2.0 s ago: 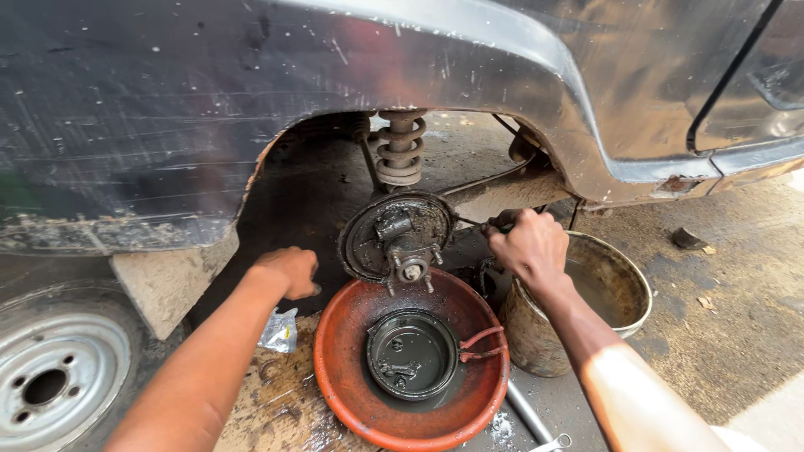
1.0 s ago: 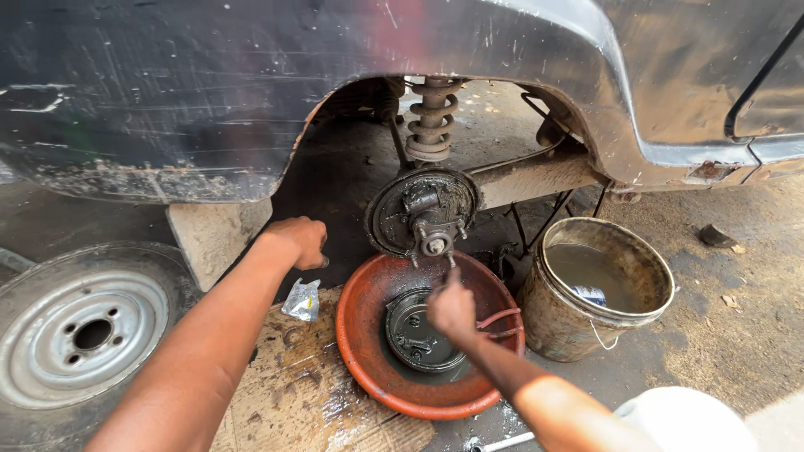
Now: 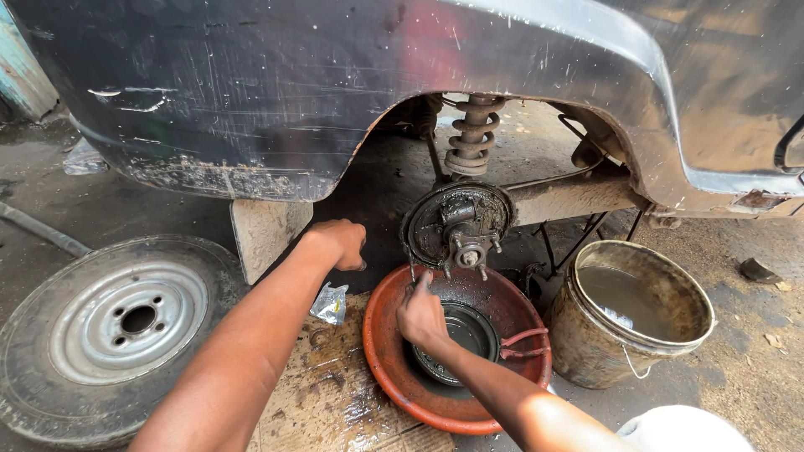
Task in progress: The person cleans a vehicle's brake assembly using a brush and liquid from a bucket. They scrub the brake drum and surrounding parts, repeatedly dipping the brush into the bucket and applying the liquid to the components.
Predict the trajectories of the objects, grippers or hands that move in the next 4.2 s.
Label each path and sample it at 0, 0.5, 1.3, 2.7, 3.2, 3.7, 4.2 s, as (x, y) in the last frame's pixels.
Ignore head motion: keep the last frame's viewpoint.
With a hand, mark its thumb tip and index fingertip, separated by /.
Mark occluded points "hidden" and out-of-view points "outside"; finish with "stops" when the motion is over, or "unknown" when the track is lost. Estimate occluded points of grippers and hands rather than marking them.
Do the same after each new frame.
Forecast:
green-handled screwdriver: (412, 286) (411, 285) (427, 291) (439, 294) (467, 293) (477, 293) (478, 293)
left hand: (358, 270)/(353, 253) (355, 272)/(351, 258) (356, 276)/(354, 261) (359, 282)/(355, 266) stops
right hand: (408, 305)/(437, 274) (402, 299)/(434, 276) (430, 299)/(442, 301) (435, 313)/(454, 285) (470, 312)/(489, 281) (473, 320)/(491, 286) (467, 306)/(481, 290)

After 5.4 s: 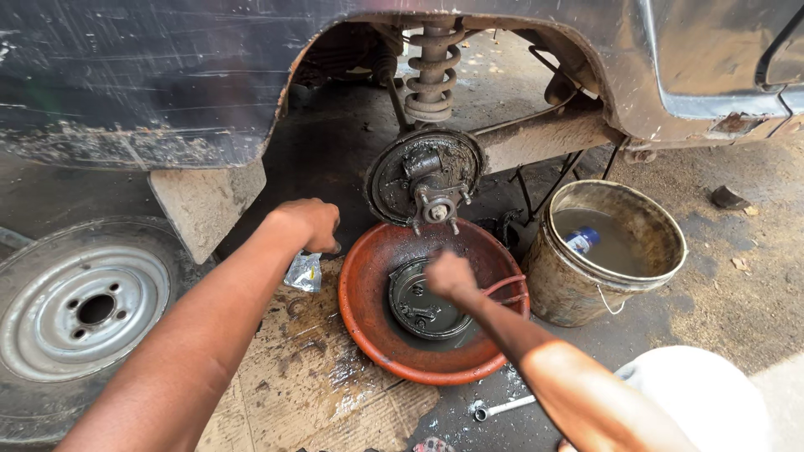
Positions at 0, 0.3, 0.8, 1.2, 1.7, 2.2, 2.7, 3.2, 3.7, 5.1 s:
green-handled screwdriver: (440, 256) (453, 245) (485, 241) (493, 210) (504, 207) (498, 207) (471, 229) (508, 193) (508, 196) (502, 178)
right hand: (432, 263)/(442, 255) (452, 256)/(460, 235) (479, 244)/(496, 242) (498, 214)/(516, 210) (514, 218)/(505, 197) (497, 222)/(494, 207) (470, 238)/(468, 229) (509, 205)/(507, 192) (506, 209)/(496, 200) (494, 180)/(505, 173)

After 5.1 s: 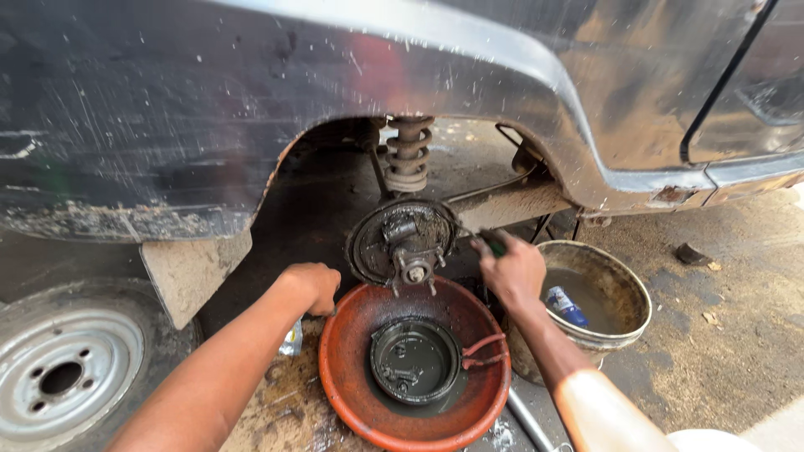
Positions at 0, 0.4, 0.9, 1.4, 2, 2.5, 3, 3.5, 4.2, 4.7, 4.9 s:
green-handled screwdriver: (486, 239) (485, 238) (483, 237) (483, 221) (453, 208) (461, 224) (460, 216) (466, 215) (469, 214) (457, 209) (454, 209)
left hand: (331, 313)/(328, 297) (323, 314)/(324, 299) (325, 309)/(323, 296) (316, 307)/(311, 291) (319, 303)/(316, 286) (329, 299)/(327, 283) (311, 305)/(305, 289) (315, 306)/(310, 290) (335, 275)/(323, 261) (394, 248)/(383, 202) (391, 243)/(382, 205)
right hand: (478, 241)/(489, 234) (475, 238)/(492, 233) (474, 239)/(487, 231) (474, 217)/(479, 213) (470, 229)/(469, 224) (456, 232)/(456, 224) (462, 225)/(454, 220) (459, 226)/(470, 220) (458, 222)/(476, 219) (453, 218)/(493, 228) (442, 216)/(464, 217)

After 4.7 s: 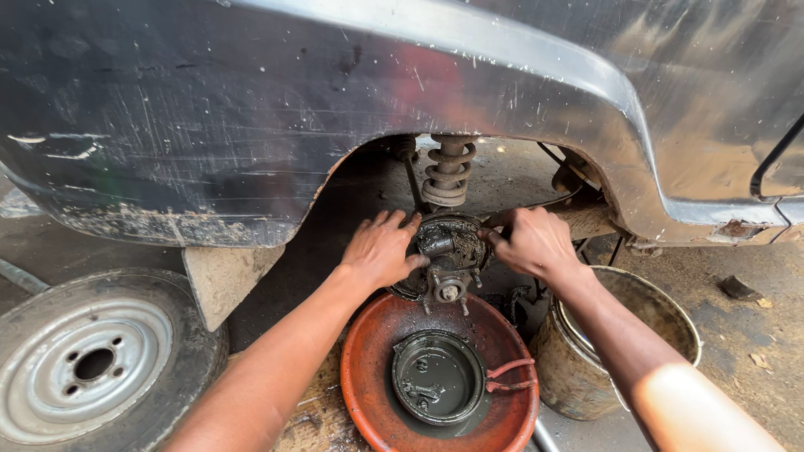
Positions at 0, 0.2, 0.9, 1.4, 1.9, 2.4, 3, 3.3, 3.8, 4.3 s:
green-handled screwdriver: (491, 225) (489, 224) (460, 219) (406, 208) (440, 199) (466, 199) (439, 196) (437, 215) (483, 215) (469, 213)
left hand: (424, 261)/(415, 213) (422, 255)/(414, 216) (423, 257)/(414, 222) (424, 257)/(416, 231) (413, 264)/(419, 219) (400, 258)/(418, 222) (382, 258)/(415, 225) (384, 259)/(419, 221) stops
right hand: (487, 234)/(528, 246) (477, 231)/(498, 233) (456, 233)/(488, 234) (427, 205)/(435, 215) (442, 218)/(446, 199) (454, 200)/(478, 176) (434, 200)/(445, 171) (441, 228)/(432, 202) (470, 218)/(483, 208) (458, 217)/(470, 208)

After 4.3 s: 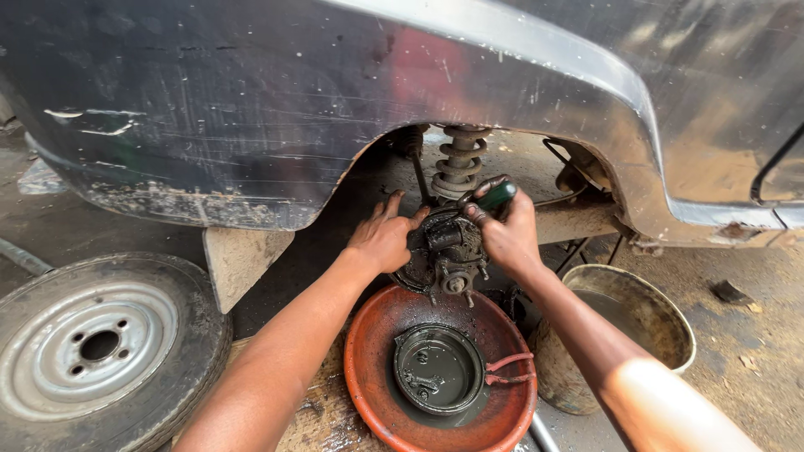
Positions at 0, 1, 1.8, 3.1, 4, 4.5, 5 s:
green-handled screwdriver: (479, 205) (465, 210) (459, 219) (442, 211) (477, 197) (485, 186) (477, 186)
right hand: (467, 208)/(479, 200) (477, 220)/(462, 207) (467, 227)/(452, 216) (457, 180)/(450, 197) (526, 170)/(495, 185) (547, 147)/(517, 157) (515, 152)/(493, 171)

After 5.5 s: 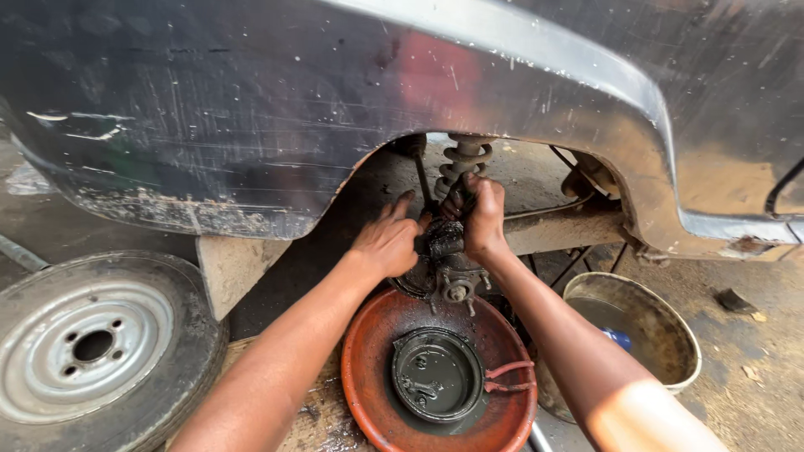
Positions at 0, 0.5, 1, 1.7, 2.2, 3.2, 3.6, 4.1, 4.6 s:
green-handled screwdriver: (462, 203) (450, 197) (438, 217) (456, 229) (434, 238) (492, 257) (493, 272) (514, 255) (501, 246)
left hand: (402, 253)/(416, 237) (403, 252)/(420, 235) (404, 251)/(423, 220) (400, 253)/(429, 216) (401, 255)/(428, 218) (397, 263)/(428, 212) stops
right hand: (475, 182)/(468, 197) (472, 152)/(463, 186) (452, 193)/(453, 224) (471, 194)/(471, 228) (446, 212)/(446, 236) (500, 256)/(483, 252) (491, 280)/(485, 271) (521, 256)/(511, 251) (514, 257)/(491, 242)

